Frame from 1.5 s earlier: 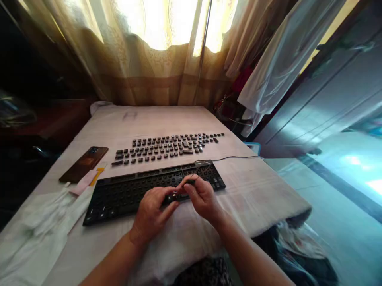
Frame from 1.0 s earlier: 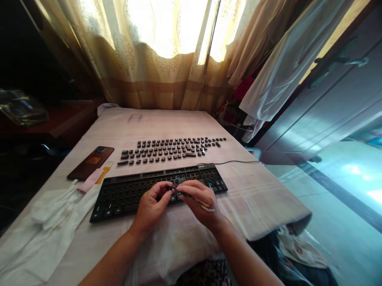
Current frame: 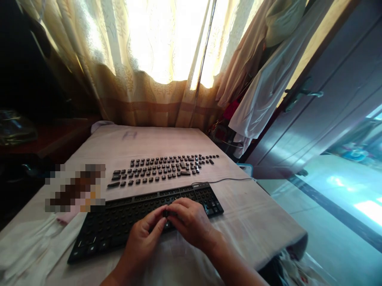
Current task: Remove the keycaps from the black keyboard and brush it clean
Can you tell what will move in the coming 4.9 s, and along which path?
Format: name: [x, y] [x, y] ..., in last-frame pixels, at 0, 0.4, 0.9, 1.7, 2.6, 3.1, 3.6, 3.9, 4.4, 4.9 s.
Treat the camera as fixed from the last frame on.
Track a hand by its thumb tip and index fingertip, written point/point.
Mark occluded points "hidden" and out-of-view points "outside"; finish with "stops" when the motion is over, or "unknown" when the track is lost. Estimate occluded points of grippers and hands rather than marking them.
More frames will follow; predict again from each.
wire keycap puller with black handle: [180, 215] [181, 216] [181, 216] [180, 212] [231, 196] [220, 193] [219, 193] [221, 200] [220, 196] [229, 194]
small black keycap: [166, 213] [204, 169] [203, 170] [199, 172] stops
left hand: [165, 219]/[169, 207] [159, 214]/[161, 202] [160, 215]/[162, 203] [157, 213]/[159, 203] [158, 215]/[161, 204] [159, 215]/[161, 205] [158, 215]/[162, 205] [159, 216]/[162, 205] [159, 216]/[163, 206] [169, 230]/[174, 220]
right hand: [167, 216]/[163, 212] [205, 171]/[203, 169] [204, 173]/[200, 170] [183, 211]/[173, 210] [219, 195]/[218, 195] [217, 200]/[212, 196] [216, 201]/[210, 197] [215, 206]/[210, 203] [212, 201]/[213, 205] [216, 193]/[217, 198]

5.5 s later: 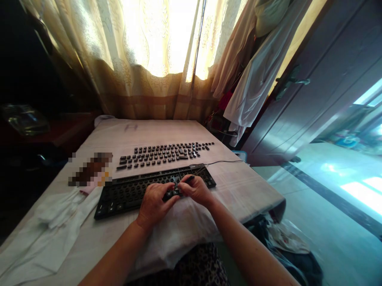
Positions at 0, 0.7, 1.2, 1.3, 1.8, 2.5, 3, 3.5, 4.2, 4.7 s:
wire keycap puller with black handle: [189, 181] [182, 188] [179, 188] [179, 188] [177, 189] [177, 189] [177, 189] [177, 189] [217, 172] [219, 169]
small black keycap: [177, 189] [170, 186] [166, 183] [166, 183] [205, 153] stops
left hand: [176, 195]/[175, 187] [168, 188]/[169, 184] [167, 185]/[169, 181] [166, 185]/[168, 181] [156, 182]/[156, 178] [161, 183]/[160, 180] [159, 183]/[160, 180] [156, 183]/[158, 179] [158, 185]/[160, 180] [159, 185]/[160, 181]
right hand: [177, 185]/[180, 188] [178, 185]/[172, 181] [166, 188]/[162, 182] [165, 187]/[161, 183] [204, 155]/[203, 154] [202, 156]/[201, 155] [205, 154]/[203, 153] [183, 201]/[170, 187] [217, 164]/[216, 168] [215, 167]/[215, 168]

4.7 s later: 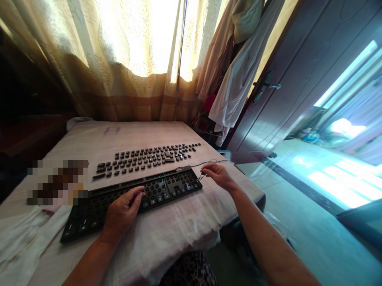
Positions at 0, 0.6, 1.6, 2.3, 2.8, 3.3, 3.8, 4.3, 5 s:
wire keycap puller with black handle: [204, 172] [199, 170] [203, 173] [207, 176] [213, 169] [211, 177] stops
long black keycap: hidden hidden hidden [199, 184] [198, 194] [198, 194] [201, 189] [200, 174] [196, 157]
left hand: [141, 195]/[143, 189] [141, 195]/[143, 189] [141, 195]/[144, 189] [153, 207]/[157, 196] stops
right hand: [201, 170]/[201, 171] [194, 178]/[194, 176] [196, 179]/[198, 179] [199, 177]/[201, 178] [203, 166]/[203, 170] [212, 179]/[211, 178] [202, 191]/[199, 192] [202, 178]/[200, 176] [192, 153]/[193, 152]

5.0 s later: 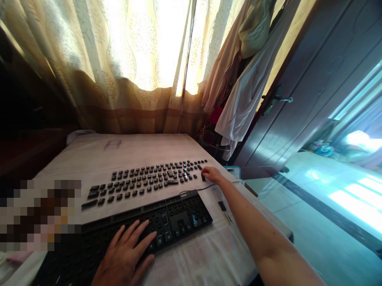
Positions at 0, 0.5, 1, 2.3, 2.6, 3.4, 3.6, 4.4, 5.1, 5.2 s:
black keyboard: [133, 235] [133, 235] [133, 235] [133, 235] [133, 235] [149, 231] [150, 230] [178, 226] stops
wire keycap puller with black handle: [222, 206] [222, 206] [222, 206] [222, 206] [225, 209] [215, 207] [216, 211] [165, 265] [134, 255] [125, 248]
left hand: [150, 254]/[157, 234] [150, 255]/[157, 234] [149, 256]/[157, 235] [149, 250]/[156, 232] [149, 249]/[156, 231] [39, 274]/[56, 244] [41, 273]/[59, 244] [88, 249]/[97, 235] [98, 238]/[110, 222] [98, 238]/[110, 224]

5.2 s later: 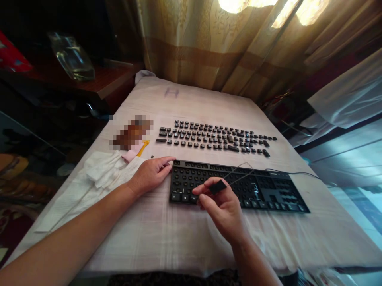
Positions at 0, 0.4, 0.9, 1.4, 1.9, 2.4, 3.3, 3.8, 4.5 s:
wire keycap puller with black handle: [217, 187] [198, 196] [194, 206] [189, 202] [189, 203] [194, 202] [205, 196] [202, 198] [205, 199]
wide black keycap: [175, 197] [175, 197] [175, 197] [175, 197] [175, 197] [171, 193] [164, 186] [159, 163] [159, 161]
left hand: [170, 166]/[175, 159] [170, 168]/[177, 161] [170, 169]/[177, 161] [170, 169]/[177, 161] [173, 171]/[177, 161] [173, 171]/[177, 162] [159, 189]/[166, 186] [159, 162]/[162, 160] [157, 161]/[161, 161]
right hand: [199, 193]/[203, 186] [182, 200]/[182, 196] [179, 202]/[179, 201] [179, 199]/[178, 201] [177, 199]/[177, 202] [182, 198]/[182, 200] [186, 196]/[187, 197] [186, 197]/[184, 199] [188, 197]/[188, 200]

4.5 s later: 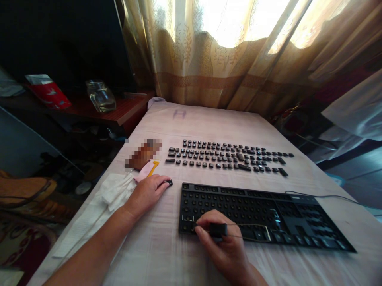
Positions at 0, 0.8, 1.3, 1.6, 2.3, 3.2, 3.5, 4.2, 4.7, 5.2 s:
wire keycap puller with black handle: [218, 230] [222, 226] [231, 224] [230, 223] [226, 228] [228, 229] [228, 230] [229, 228] [230, 219] [220, 229]
wide black keycap: [169, 183] [167, 182] [167, 182] [167, 182] [165, 173] stops
left hand: [168, 183]/[171, 181] [164, 181]/[162, 189] [164, 184]/[167, 178] [166, 185]/[167, 180] [165, 175]/[163, 173] [163, 178]/[161, 176] [157, 177]/[157, 179] [162, 175]/[164, 172] [165, 175]/[167, 171] [180, 196]/[185, 188]
right hand: [199, 225]/[199, 229] [203, 222]/[203, 225] [209, 218]/[210, 221] [209, 218]/[209, 221] [207, 223]/[207, 226] [209, 223]/[208, 227] [208, 223]/[208, 228] [209, 222]/[210, 228] [213, 218]/[213, 217] [205, 228]/[204, 227]

